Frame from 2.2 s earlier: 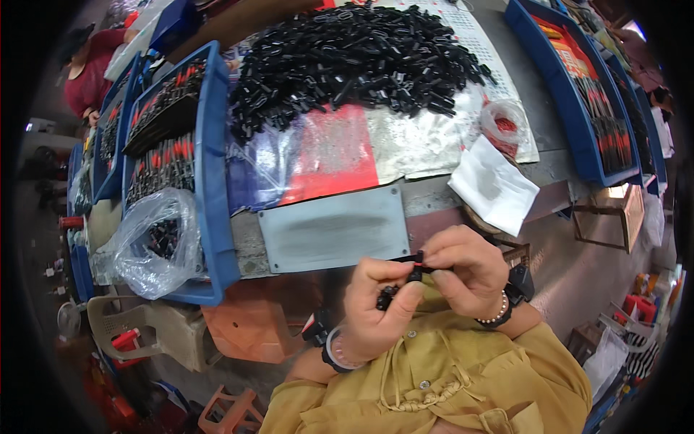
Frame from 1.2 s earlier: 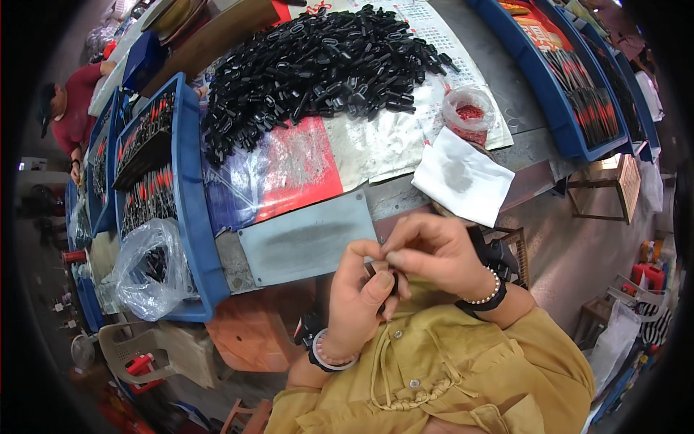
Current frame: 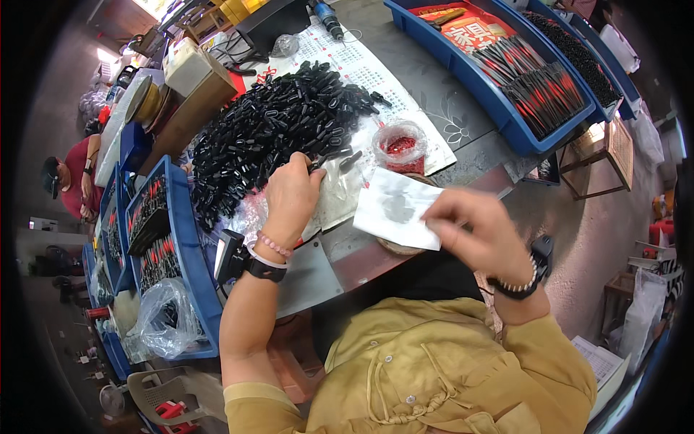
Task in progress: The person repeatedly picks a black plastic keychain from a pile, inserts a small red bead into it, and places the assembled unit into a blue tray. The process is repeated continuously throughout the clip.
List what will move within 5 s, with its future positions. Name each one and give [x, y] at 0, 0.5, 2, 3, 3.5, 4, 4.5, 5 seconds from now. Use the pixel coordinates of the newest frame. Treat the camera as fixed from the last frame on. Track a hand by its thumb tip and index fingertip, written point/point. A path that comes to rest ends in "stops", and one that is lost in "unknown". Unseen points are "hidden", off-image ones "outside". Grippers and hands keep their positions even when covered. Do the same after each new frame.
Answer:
black plastic keychain piece: [316, 165] [304, 234] [356, 278] [348, 293] [352, 298] [344, 296] [330, 291] [329, 295]
handful of black plastic pieces: hidden [279, 249] hidden [327, 313] [337, 320] [333, 318] [316, 314] [318, 318]
left hand: [320, 172]/[306, 168] [302, 245]/[302, 240] [353, 290]/[362, 273] [348, 306]/[345, 295] [363, 313]/[344, 280] [358, 311]/[340, 284] [338, 304]/[323, 285] [337, 308]/[321, 293]
right hand: [433, 226]/[431, 218] [409, 146]/[401, 146] [407, 130]/[406, 127] [351, 276]/[347, 277] [356, 289]/[350, 283] [346, 292]/[343, 284] [339, 289]/[328, 280] [340, 293]/[330, 287]

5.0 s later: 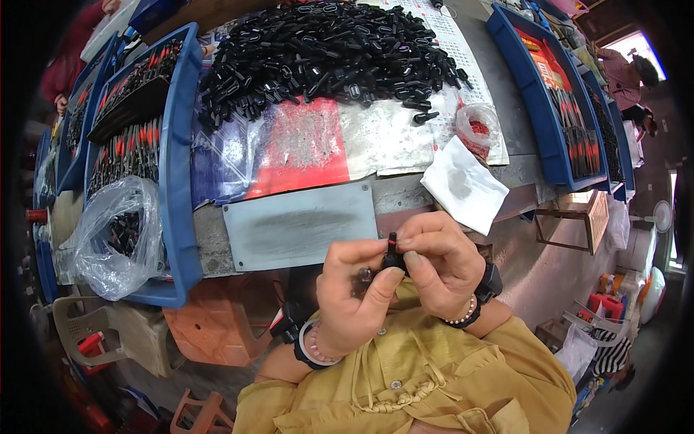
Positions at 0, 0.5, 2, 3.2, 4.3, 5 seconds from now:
black plastic keychain piece: [391, 253] [394, 252] [298, 239] hidden hidden hidden
black plastic keychain piece: hidden hidden hidden hidden [378, 244] [381, 263]
handful of black plastic pieces: [363, 279] [361, 279] [265, 270] hidden hidden hidden
left hand: [395, 271]/[375, 248] [396, 271]/[379, 249] [288, 259]/[286, 228] [369, 112]/[368, 99] [378, 261]/[380, 239] [381, 275]/[372, 257]
right hand: [406, 254]/[406, 244] [443, 214]/[443, 207] [358, 202]/[354, 197] [424, 260]/[418, 254] [398, 223]/[387, 219] [396, 254]/[389, 243]

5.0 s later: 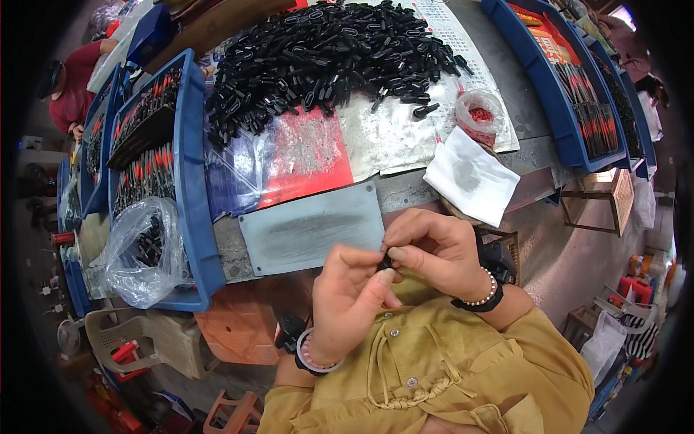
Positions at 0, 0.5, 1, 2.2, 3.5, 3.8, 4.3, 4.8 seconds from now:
black plastic keychain piece: [385, 263] [394, 255] [375, 251] [382, 244] hidden hidden hidden hidden
black plastic keychain piece: [425, 111] [425, 111] [425, 111] [425, 111] [407, 125] [393, 189] [394, 232] [401, 229]
left hand: [386, 274]/[378, 257] [394, 268]/[384, 240] [371, 269]/[361, 239] [372, 253]/[369, 225] [407, 132]/[392, 125] [385, 205]/[376, 189] [392, 242]/[385, 230] [397, 242]/[393, 221]
right hand: [398, 253]/[391, 242] [400, 253]/[406, 243] [395, 253]/[390, 238] [391, 225]/[381, 215] [509, 132]/[507, 120] [464, 129]/[470, 129] [472, 115]/[471, 111] [469, 112]/[471, 109]

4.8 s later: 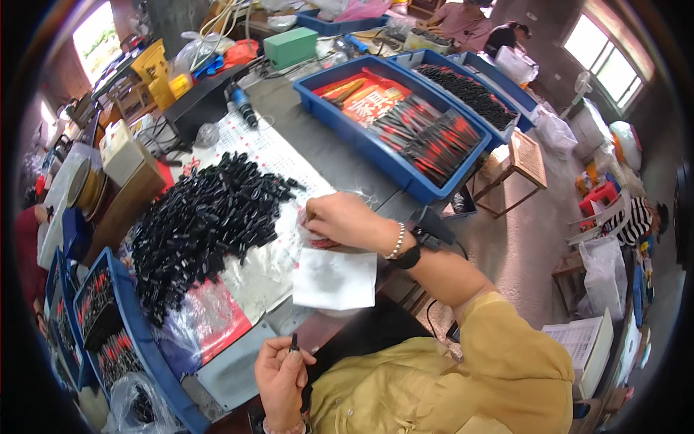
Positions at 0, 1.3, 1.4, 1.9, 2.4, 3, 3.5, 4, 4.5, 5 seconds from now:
black plastic keychain piece: [294, 345] hidden hidden hidden hidden hidden hidden hidden [285, 327] [289, 343]
left hand: [298, 354]/[290, 341] [250, 393]/[242, 382] [246, 383]/[237, 372] [243, 342]/[238, 333] [243, 351]/[240, 344] [239, 360]/[238, 355] [237, 365]/[236, 362] [240, 382]/[240, 381] [266, 374]/[261, 349] [294, 345]/[309, 335]
right hand: [313, 225]/[315, 220] [302, 335]/[298, 343] [302, 333]/[298, 341] [328, 324]/[329, 326] [317, 334]/[320, 333] [316, 337]/[318, 334] [320, 339]/[320, 336] [311, 333]/[311, 332] [284, 305]/[281, 316] [288, 333]/[294, 338]

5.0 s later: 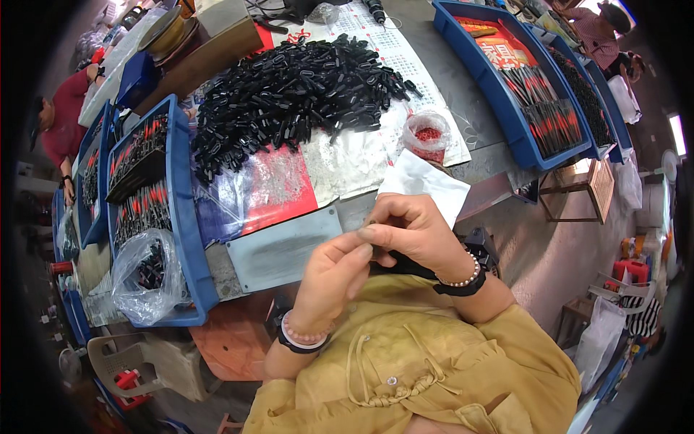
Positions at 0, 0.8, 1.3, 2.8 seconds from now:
black plastic keychain piece: [370, 237] [356, 260] [360, 259] [371, 279]
left hand: [364, 243]/[381, 239] [350, 266]/[363, 252] [355, 267]/[369, 254] [374, 287]/[363, 263]
right hand: [368, 228]/[369, 235] [431, 135]/[427, 130] [435, 130]/[435, 128] [379, 272]/[375, 264]

